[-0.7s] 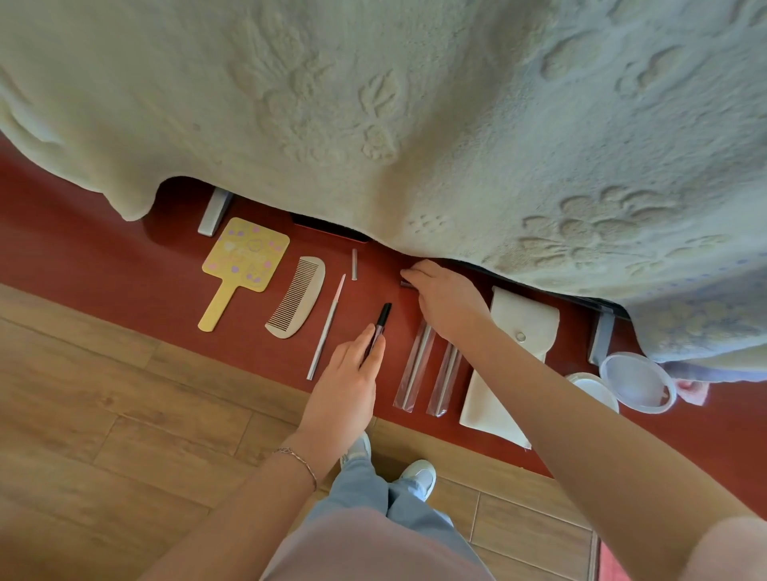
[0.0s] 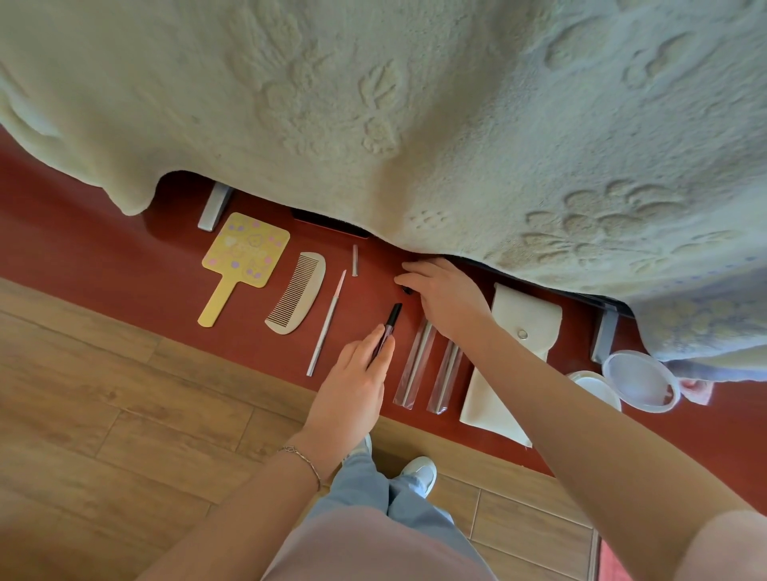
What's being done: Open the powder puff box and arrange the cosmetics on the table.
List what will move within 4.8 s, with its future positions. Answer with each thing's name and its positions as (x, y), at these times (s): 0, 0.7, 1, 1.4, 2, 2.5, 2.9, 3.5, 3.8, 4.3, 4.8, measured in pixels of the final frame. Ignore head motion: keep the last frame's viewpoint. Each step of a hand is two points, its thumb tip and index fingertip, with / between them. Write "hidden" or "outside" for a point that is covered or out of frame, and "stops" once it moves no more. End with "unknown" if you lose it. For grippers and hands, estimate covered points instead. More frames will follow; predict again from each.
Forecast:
dark cosmetic pen with black tip: (385, 335) (380, 346) (380, 346) (380, 346) (380, 346) (387, 330) (374, 323) (378, 320) (380, 318) (350, 353) (350, 353)
thin white makeup brush: (326, 323) (330, 313) (343, 322) (342, 318) (334, 309) stops
small clear brush cap: (355, 260) (355, 269) (371, 271) (374, 276) (371, 289) (371, 279) stops
makeup brush in clear sleeve: (416, 359) (416, 359) (416, 359) (416, 359) (416, 359) (416, 359) (416, 359) (424, 348) (422, 347) (409, 342) (409, 342)
left hand: (379, 388)/(389, 343) (323, 374)/(329, 334) (335, 389)/(344, 348) (336, 383)/(344, 341) (328, 362)/(335, 325) (389, 362)/(389, 330) (376, 351)/(375, 321) (379, 356)/(381, 322) (377, 350)/(380, 322) (351, 334)/(353, 311) (296, 342)/(302, 308)
right hand: (428, 295)/(401, 281) (372, 267)/(345, 251) (389, 278)/(370, 269) (398, 295)/(381, 286) (386, 302)/(368, 296) (426, 289)/(408, 278) (421, 305)/(402, 297) (438, 355)/(430, 317) (435, 352)/(433, 319) (421, 319)/(418, 295) (315, 311)/(298, 277)

